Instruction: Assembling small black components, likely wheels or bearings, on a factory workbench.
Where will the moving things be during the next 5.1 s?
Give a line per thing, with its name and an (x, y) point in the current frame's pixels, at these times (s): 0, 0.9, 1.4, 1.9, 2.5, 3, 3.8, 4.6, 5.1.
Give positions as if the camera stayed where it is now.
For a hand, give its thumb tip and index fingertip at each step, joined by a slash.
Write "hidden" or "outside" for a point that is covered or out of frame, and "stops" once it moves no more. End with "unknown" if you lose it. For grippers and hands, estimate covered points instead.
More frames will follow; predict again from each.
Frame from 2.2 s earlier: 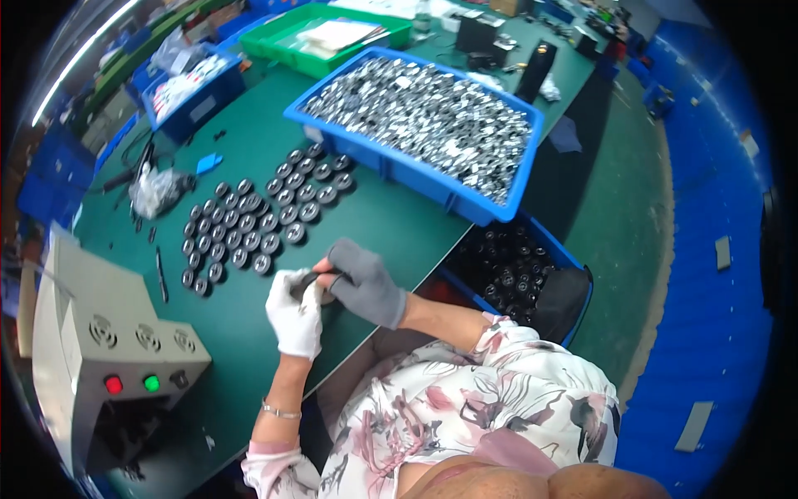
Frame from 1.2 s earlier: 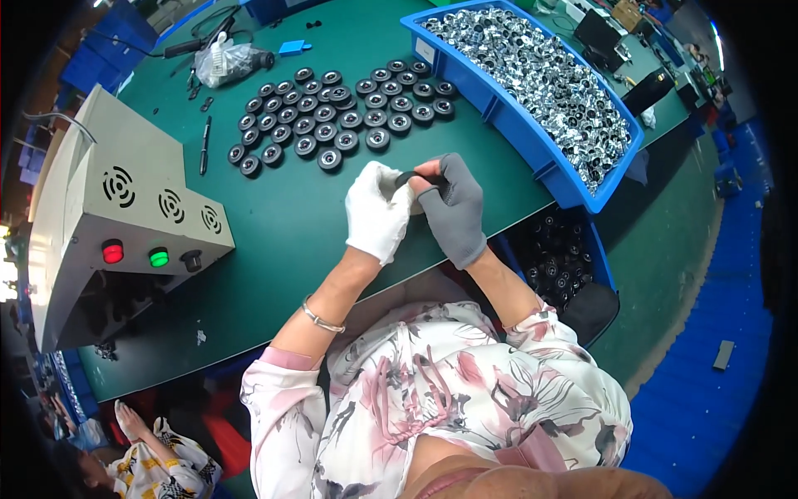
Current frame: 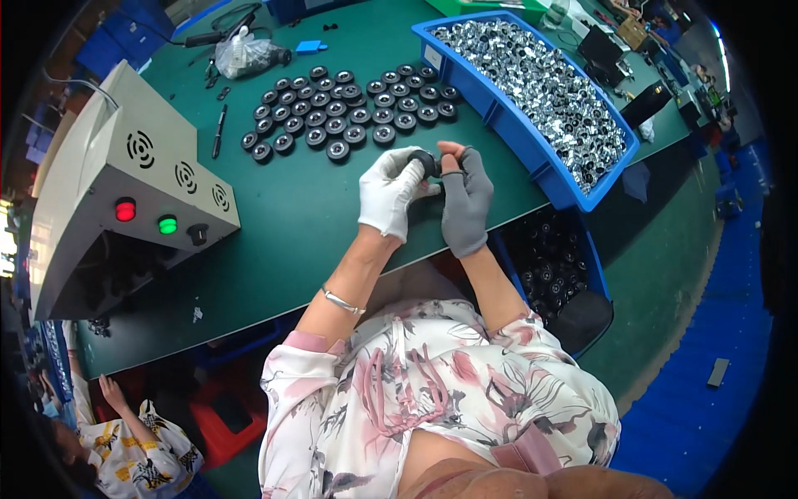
black wheel with metal hub: (423, 162) (417, 163) (410, 166) (411, 166) (413, 167) (415, 162) (408, 174) stops
left hand: (422, 160)/(422, 152) (407, 164)/(416, 160) (415, 175)/(416, 164) (419, 178)/(414, 161) (418, 173)/(416, 163) (408, 155)/(410, 152) (415, 179)/(410, 163) stops
right hand: (442, 160)/(435, 152) (431, 167)/(430, 156) (424, 173)/(427, 158) (420, 175)/(422, 159) (416, 178)/(420, 168) (413, 173)/(418, 162) (425, 182)/(422, 170) (432, 178)/(425, 157) (431, 184)/(423, 161)

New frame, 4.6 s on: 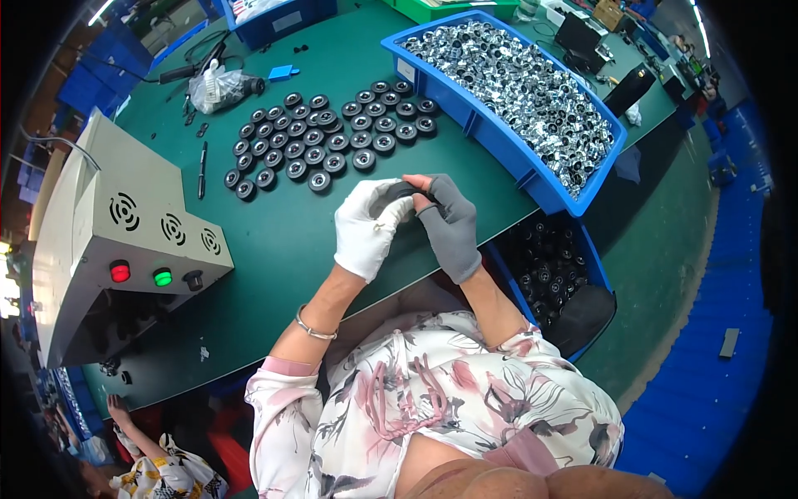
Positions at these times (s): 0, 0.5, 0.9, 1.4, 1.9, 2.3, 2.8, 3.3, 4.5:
black wheel with metal hub: (400, 193) (397, 195) (400, 197) (407, 199) (408, 212) (404, 195) (397, 200) (405, 199) (414, 200)
left hand: (404, 203)/(401, 186) (401, 198)/(400, 188) (387, 191)/(402, 189) (395, 197)/(410, 193) (401, 201)/(409, 206) (402, 199)/(401, 184) (402, 201)/(396, 198) (391, 193)/(398, 193) (403, 203)/(412, 201)
right hand: (416, 199)/(408, 179) (416, 205)/(406, 183) (402, 213)/(406, 177) (402, 213)/(407, 185) (410, 224)/(400, 191) (422, 209)/(417, 191) (414, 212)/(410, 191) (412, 217)/(407, 181) (424, 207)/(418, 198)

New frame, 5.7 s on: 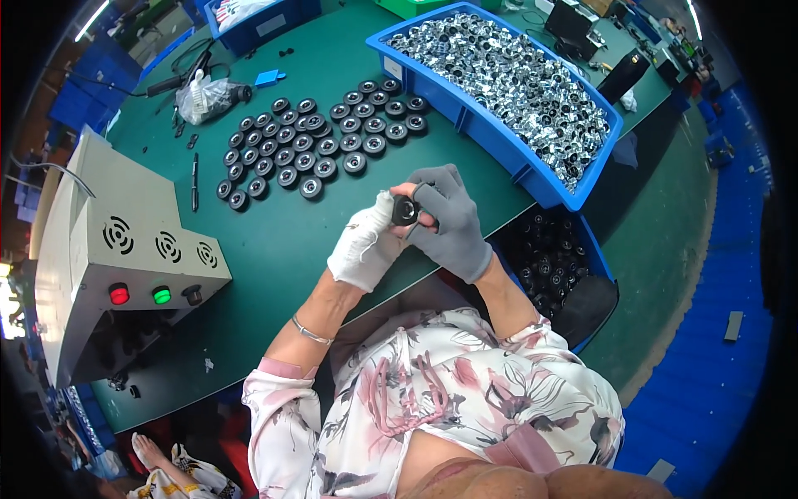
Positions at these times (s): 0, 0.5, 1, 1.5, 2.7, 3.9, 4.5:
left hand: (385, 192)/(419, 194) (374, 190)/(415, 197) (370, 188)/(412, 194) (388, 194)/(422, 201) (427, 223)/(419, 201) (416, 224)/(408, 207) (389, 200)/(393, 188)
right hand: (400, 226)/(403, 192) (391, 231)/(399, 195) (390, 227)/(397, 198) (401, 226)/(404, 199) (419, 225)/(417, 195) (417, 205)/(420, 206) (554, 247)/(556, 233)

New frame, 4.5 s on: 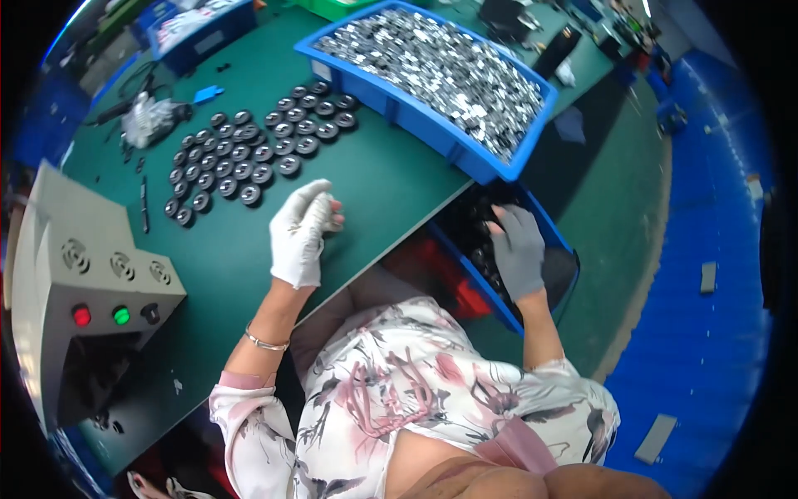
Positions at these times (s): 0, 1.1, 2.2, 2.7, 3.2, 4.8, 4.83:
black wheel with metal hub: (299, 92) (288, 149) (290, 188) (290, 180) (289, 181) hidden hidden
left hand: (324, 196)/(329, 185) (295, 183)/(260, 156) (312, 195)/(285, 172) (302, 189)/(276, 164) (297, 186)/(292, 178) (277, 178)/(286, 168) (278, 179)/(287, 168)
right hand: (498, 221)/(497, 208) (298, 133)/(279, 141) (292, 183)/(276, 193) (298, 159)/(274, 188) (295, 165)/(283, 165) (445, 206)/(442, 195) (419, 197)/(414, 185)

